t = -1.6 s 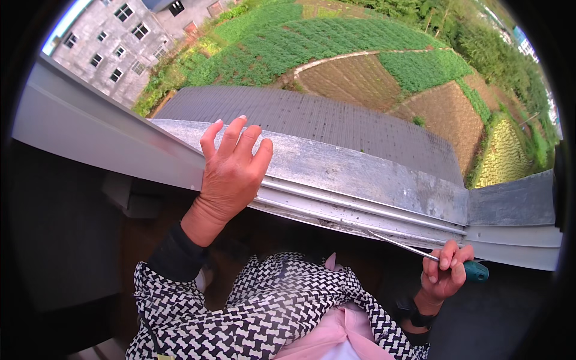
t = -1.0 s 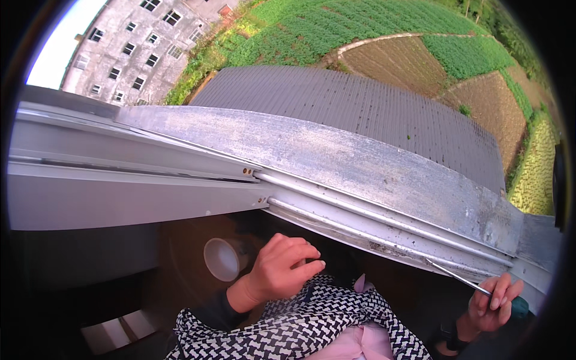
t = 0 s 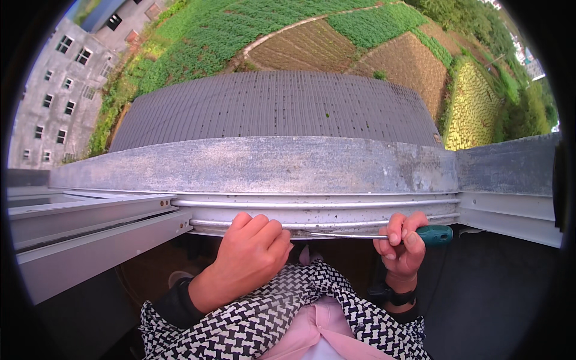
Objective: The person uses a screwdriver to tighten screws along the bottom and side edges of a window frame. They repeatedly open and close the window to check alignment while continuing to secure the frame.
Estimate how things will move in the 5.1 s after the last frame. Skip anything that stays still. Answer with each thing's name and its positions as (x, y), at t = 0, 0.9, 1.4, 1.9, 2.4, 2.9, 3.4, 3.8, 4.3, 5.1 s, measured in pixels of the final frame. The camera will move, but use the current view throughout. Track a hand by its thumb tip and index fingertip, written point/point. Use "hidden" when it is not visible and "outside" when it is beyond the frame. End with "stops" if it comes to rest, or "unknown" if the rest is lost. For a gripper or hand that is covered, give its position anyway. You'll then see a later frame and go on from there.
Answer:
green-handled screwdriver: (387, 237) (394, 241) (378, 233) (404, 231) (441, 222) (398, 239) (362, 230) (399, 246) (347, 242) (476, 241)
left hand: (284, 247)/(279, 245) (278, 224)/(282, 218) (284, 227)/(299, 215) (317, 223)/(322, 207) (252, 109)/(265, 81) (274, 225)/(294, 193) (267, 227)/(300, 193) (248, 212)/(271, 192) (256, 224)/(279, 193) (256, 219)/(265, 207)
right hand: (409, 233)/(406, 235) (412, 242)/(411, 242) (410, 230)/(407, 234) (434, 238)/(429, 238) (477, 234)/(471, 236) (417, 240)/(416, 242) (388, 222)/(385, 225) (428, 254)/(425, 251) (363, 249)/(366, 248) (468, 234)/(471, 237)

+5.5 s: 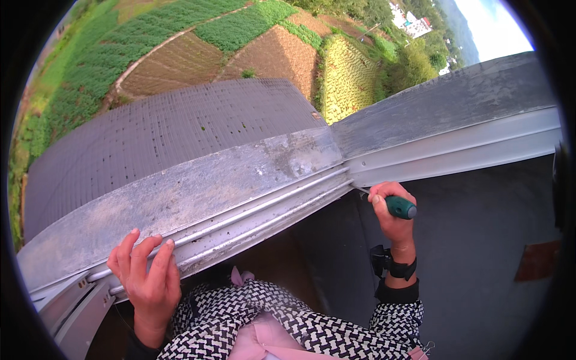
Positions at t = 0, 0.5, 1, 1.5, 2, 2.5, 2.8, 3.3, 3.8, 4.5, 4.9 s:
green-handled screwdriver: (383, 199) (368, 201) (375, 202) (348, 193) (289, 191) (269, 201) (305, 193) (267, 196) (247, 200) (263, 204) (272, 198)
left hand: (164, 259)/(166, 245) (162, 259)/(162, 242) (162, 256)/(161, 240) (166, 247)/(164, 242) (195, 243)/(189, 236) (194, 251)/(191, 227) (158, 235)/(156, 212) (171, 239)/(172, 232) (167, 239)/(169, 226) (164, 266)/(152, 255) (166, 270)/(153, 255)
right hand: (374, 197)/(378, 197) (355, 198)/(360, 199) (373, 206)/(377, 207) (369, 187)/(365, 191) (308, 174)/(310, 178) (292, 187)/(293, 191) (340, 183)/(337, 188) (287, 177)/(289, 181) (264, 182)/(267, 185) (305, 186)/(284, 193) (329, 180)/(303, 187)

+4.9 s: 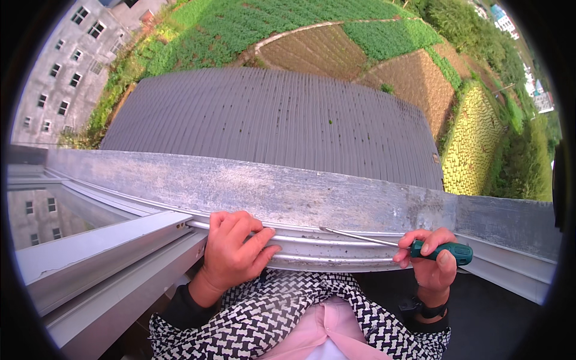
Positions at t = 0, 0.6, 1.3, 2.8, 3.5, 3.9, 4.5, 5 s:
green-handled screwdriver: (401, 246) (423, 236) (386, 239) (414, 201) (361, 240) (393, 216) (414, 274) (367, 268)
left hand: (271, 249)/(271, 234) (270, 249)/(271, 236) (259, 246)/(263, 241) (257, 228)/(249, 190) (269, 238)/(271, 227) (262, 238)/(267, 221) (265, 267)/(263, 261) (270, 276)/(267, 264)
right hand: (447, 256)/(427, 249) (464, 232)/(444, 237) (428, 233)/(408, 237) (464, 223)/(437, 217) (398, 238)/(384, 238) (438, 219)/(423, 225) (448, 272)/(431, 275) (405, 259)/(386, 263)

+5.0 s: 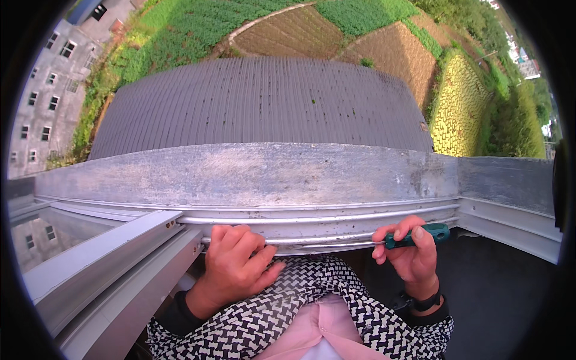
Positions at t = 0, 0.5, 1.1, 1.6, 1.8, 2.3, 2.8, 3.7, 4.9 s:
green-handled screwdriver: (378, 242) (405, 195) (389, 244) (356, 236) (402, 206) (442, 247) (461, 243) (467, 246) (492, 250)
left hand: (275, 265)/(271, 252) (266, 248)/(264, 216) (271, 260)/(271, 247) (268, 264)/(267, 246) (260, 261)/(262, 241) (257, 256)/(262, 246) (250, 260)/(261, 252) (244, 267)/(250, 255) (241, 257)/(252, 250)
right hand: (417, 228)/(397, 235) (454, 200)/(435, 207) (425, 235)/(407, 240) (402, 215)/(383, 226) (451, 217)/(432, 218) (468, 244)/(453, 247) (488, 242)/(473, 246) (468, 246)/(460, 249) (489, 246)/(484, 248)

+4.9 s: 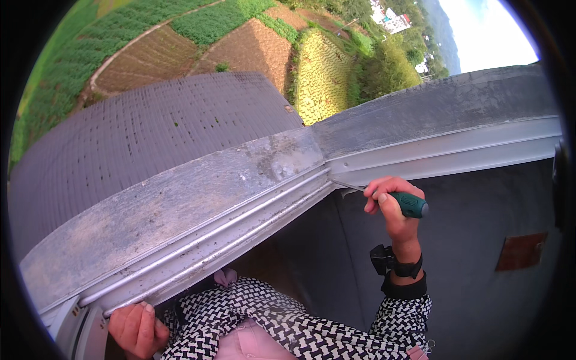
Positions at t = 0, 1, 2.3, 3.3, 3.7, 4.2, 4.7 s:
green-handled screwdriver: (383, 195) (364, 173) (370, 188) (337, 267) (308, 297) (353, 252) (342, 240)
left hand: (145, 316)/(145, 306) (146, 317)/(145, 303) (147, 306)/(146, 296) (179, 305)/(168, 288) (189, 307)/(179, 285) (182, 307)/(178, 286) (177, 306)/(175, 286)
right hand: (377, 194)/(373, 197) (357, 171)/(354, 174) (350, 185)/(346, 190) (324, 266)/(319, 271) (306, 301)/(308, 301) (340, 258)/(344, 259) (333, 246)/(336, 246)

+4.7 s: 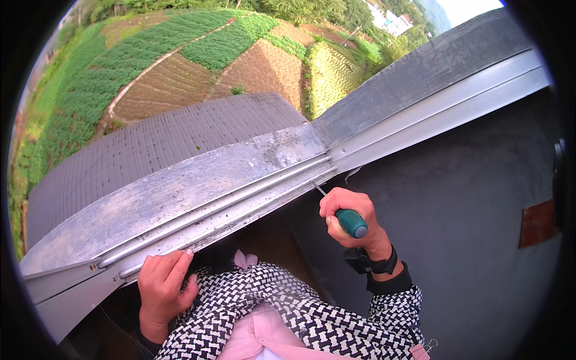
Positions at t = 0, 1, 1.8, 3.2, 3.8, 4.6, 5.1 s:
green-handled screwdriver: (339, 210) (357, 172) (369, 178) (326, 181) (363, 173) (372, 160) (379, 158)
left hand: (190, 277)/(189, 254) (188, 278)/(188, 255) (188, 279)/(188, 259) (196, 276)/(188, 264) (190, 286)/(187, 268) (188, 285)/(187, 267) (184, 287)/(183, 269)
right hand: (332, 216)/(334, 215) (350, 173)/(350, 175) (362, 182)/(363, 184) (332, 177)/(330, 195) (377, 177)/(367, 187) (398, 155)/(379, 170) (393, 161)/(383, 172)

